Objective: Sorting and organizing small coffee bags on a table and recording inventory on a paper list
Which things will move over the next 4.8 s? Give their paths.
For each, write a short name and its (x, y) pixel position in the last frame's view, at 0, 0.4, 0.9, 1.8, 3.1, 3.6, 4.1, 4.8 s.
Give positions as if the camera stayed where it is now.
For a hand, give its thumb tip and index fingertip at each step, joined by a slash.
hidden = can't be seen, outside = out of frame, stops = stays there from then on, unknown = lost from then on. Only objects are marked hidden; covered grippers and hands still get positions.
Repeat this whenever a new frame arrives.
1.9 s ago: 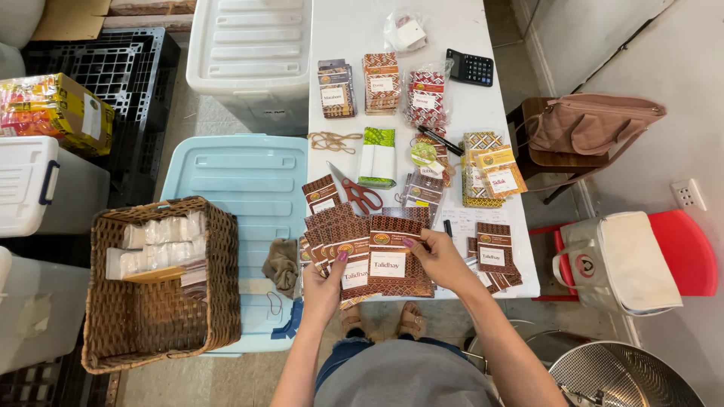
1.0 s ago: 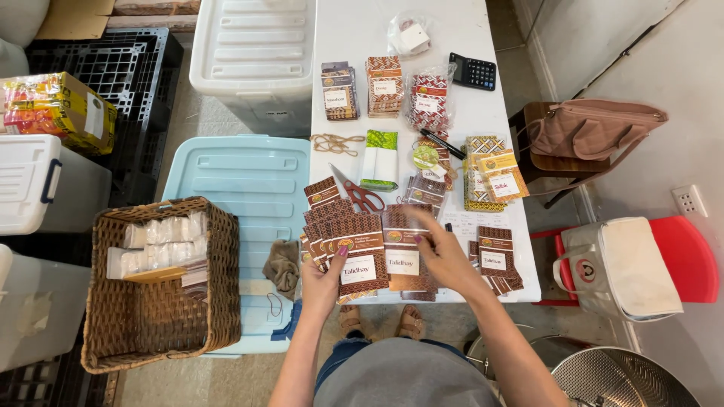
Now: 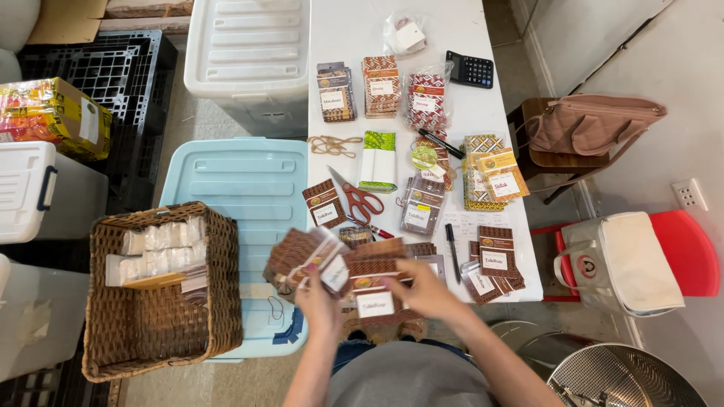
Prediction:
stack of yellow Talidhay coffee bags: (308, 262) (324, 265) (303, 268) (317, 243) (346, 252) (347, 244) (355, 252) (346, 246)
stack of brown and yellow Talidhay coffee bags: hidden hidden hidden hidden (421, 229) (391, 256) (421, 232) (400, 252)
brown Talidhay packet in clear plastic: (376, 285) (352, 293) (353, 225) (324, 190) (368, 229) stops
left hand: (314, 266)/(315, 263) (329, 280)/(334, 279) (294, 270)/(298, 268) (310, 241)/(308, 238) (346, 248)/(343, 238) (365, 256)/(359, 246) (357, 248)/(351, 239) (356, 256)/(354, 248)
right hand: (382, 284)/(371, 277) (363, 297)/(362, 253) (366, 230)/(367, 213) (347, 218)/(352, 217) (438, 230)/(436, 194) (398, 247)/(413, 255) (440, 233)/(449, 186) (400, 245)/(410, 256)

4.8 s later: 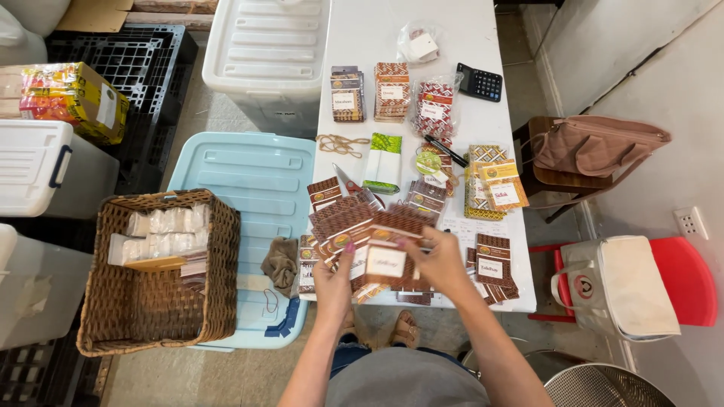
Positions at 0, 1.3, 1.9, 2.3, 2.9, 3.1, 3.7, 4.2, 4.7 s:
stack of yellow Talidhay coffee bags: (344, 240) (344, 255) (344, 261) (350, 259) (372, 259) (369, 266) (365, 249) (357, 237) (352, 233)
stack of brown and yellow Talidhay coffee bags: (396, 249) (410, 236) (410, 230) (421, 233) (417, 236) (410, 247) (421, 226) (445, 226) (444, 234)
left hand: (354, 250)/(351, 242) (345, 248)/(341, 242) (338, 245)/(349, 246) (350, 242)/(352, 241) (368, 248)/(373, 242) (378, 248)/(375, 249) (364, 239)/(373, 229) (360, 236)/(323, 184) (345, 218)/(349, 218)
right hand: (397, 242)/(405, 254) (418, 232)/(428, 184) (418, 232)/(418, 214) (434, 227)/(468, 180) (421, 235)/(421, 198) (409, 234)/(396, 240) (421, 217)/(423, 212) (450, 216)/(454, 205) (448, 223)/(453, 206)

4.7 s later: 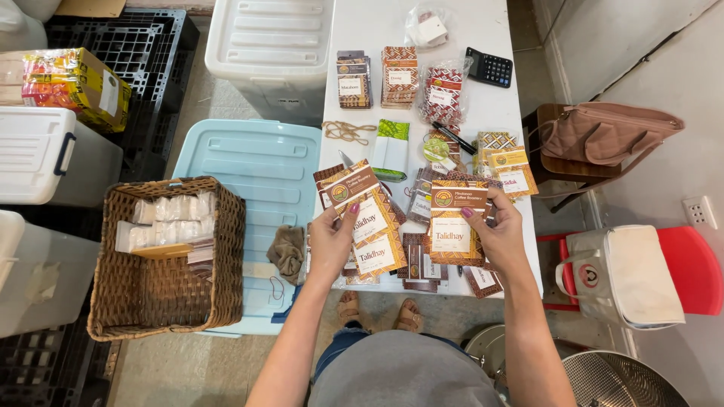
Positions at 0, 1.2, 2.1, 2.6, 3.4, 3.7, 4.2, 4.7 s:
stack of yellow Talidhay coffee bags: (364, 219) (354, 230) (380, 222) (343, 200) (352, 201) (362, 205) (372, 210) (365, 208)
stack of brown and yellow Talidhay coffee bags: (457, 222) (440, 244) (434, 241) (455, 234) (435, 240) (442, 240) (502, 231) (459, 220)
left hand: (358, 205)/(361, 205) (345, 229)/(354, 214) (376, 227)/(380, 242) (338, 204)/(347, 204) (380, 213)/(365, 195) (373, 213)/(356, 193) (382, 222)/(366, 201) (369, 222)/(356, 206)
right hand: (462, 210)/(467, 193) (443, 235)/(449, 219) (440, 229)/(446, 214) (461, 222)/(472, 208) (439, 230)/(448, 215) (445, 229)/(453, 210) (500, 214)/(501, 214) (457, 208)/(469, 192)

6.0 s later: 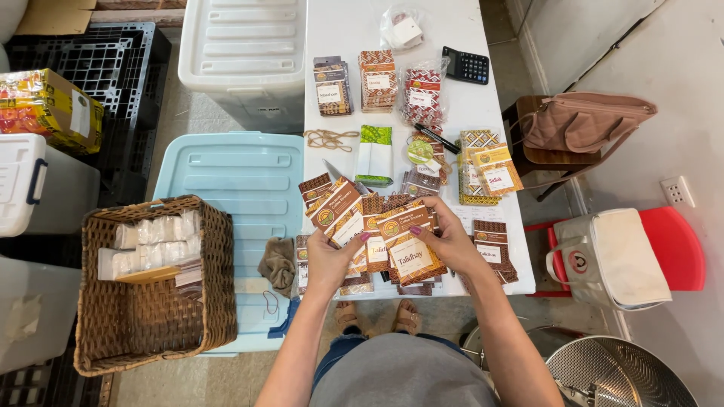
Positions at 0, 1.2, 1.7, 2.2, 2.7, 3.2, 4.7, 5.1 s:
stack of yellow Talidhay coffee bags: (345, 219) (350, 224) (350, 225) (350, 225) (349, 226) (341, 221) (364, 191) (412, 78)
stack of brown and yellow Talidhay coffee bags: (411, 242) (440, 234) (441, 236) (439, 237) (438, 238) (399, 250) (474, 214) (491, 209)
left hand: (371, 235)/(355, 217) (358, 234)/(342, 217) (356, 235)/(342, 218) (358, 235)/(343, 218) (356, 238)/(342, 220) (368, 239)/(354, 224) (368, 204)/(341, 154) (406, 89)/(406, 72)
right hand: (412, 229)/(412, 208) (441, 221)/(450, 198) (448, 222)/(456, 200) (438, 227)/(445, 205) (438, 226)/(447, 203) (401, 238)/(403, 214) (481, 204)/(491, 188) (499, 198)/(511, 188)

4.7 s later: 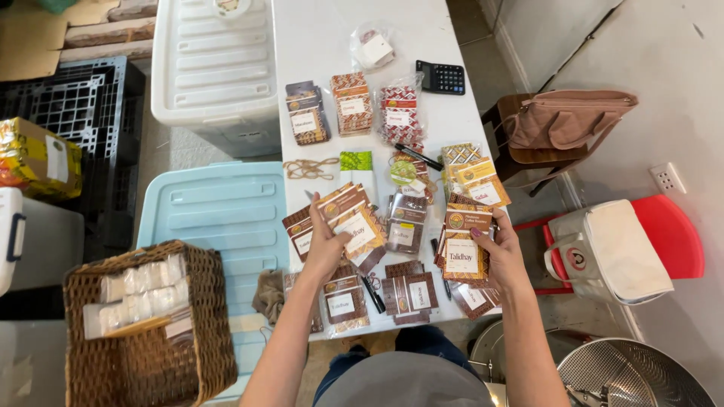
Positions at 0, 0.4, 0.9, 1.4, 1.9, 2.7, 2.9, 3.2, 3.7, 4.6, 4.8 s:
stack of yellow Talidhay coffee bags: (351, 226) (390, 99) (381, 55) (379, 53) (376, 55) (376, 55) (376, 55) (376, 55) hidden hidden hidden
stack of brown and yellow Talidhay coffee bags: (465, 241) (483, 232) (493, 227) (494, 233) (460, 247) (445, 345) (441, 358) (427, 374) (408, 386) (383, 393) (380, 390)
black ballpoint pen: (440, 267) (440, 267) (440, 267) (440, 267) (440, 267) (440, 267) (440, 267) (440, 253) (474, 280) (425, 362) (425, 344)
left hand: (355, 242)/(322, 191) (384, 112)/(382, 95) (383, 68)/(374, 59) (366, 50)/(367, 45) (470, 235)/(444, 224) (451, 356)/(452, 348) (444, 365)/(447, 358) (431, 381)/(434, 375) (404, 395)/(413, 385) (380, 400)/(388, 395) (378, 398)/(384, 392)
right hand: (471, 231)/(480, 213) (490, 221)/(501, 208) (501, 225)/(510, 212) (506, 218)/(514, 211) (459, 246)/(473, 214) (464, 328)/(458, 299) (483, 299)/(479, 285) (441, 265)/(453, 268) (472, 281)/(474, 283) (420, 362)/(417, 360) (414, 347)/(414, 336)

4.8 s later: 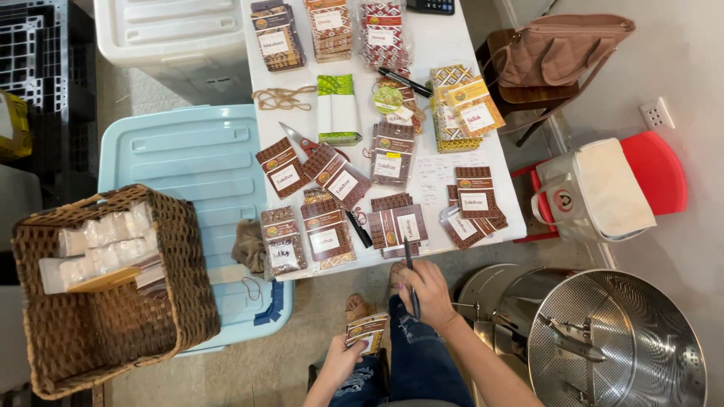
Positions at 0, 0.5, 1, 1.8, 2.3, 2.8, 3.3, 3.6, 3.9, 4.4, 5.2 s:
stack of brown and yellow Talidhay coffee bags: (366, 333) (357, 334) (349, 339) (348, 336) (350, 333) (413, 324) (414, 265) (433, 279) (453, 278) (454, 265) (450, 265)
black ballpoint pen: (412, 278) (360, 282) (343, 279) (331, 245) (335, 233) (431, 267) (492, 251) (493, 248) (511, 244) (496, 220) (480, 205)
left hand: (364, 341)/(371, 335) (358, 342)/(364, 335) (348, 348)/(354, 340) (348, 344)/(353, 336) (349, 343)/(352, 342) (400, 324)/(398, 324) (420, 275)/(416, 263) (432, 282)/(436, 278) (440, 283)/(438, 276) (442, 273)/(437, 266) (436, 273)/(440, 262)
right hand: (400, 282)/(400, 272) (349, 275)/(347, 274) (334, 283)/(334, 281) (320, 247)/(320, 246) (322, 231)/(320, 230) (418, 242)/(419, 242) (492, 229)/(477, 224) (494, 227)/(478, 223) (522, 223)/(502, 209) (484, 198)/(473, 206) (460, 183)/(468, 205)

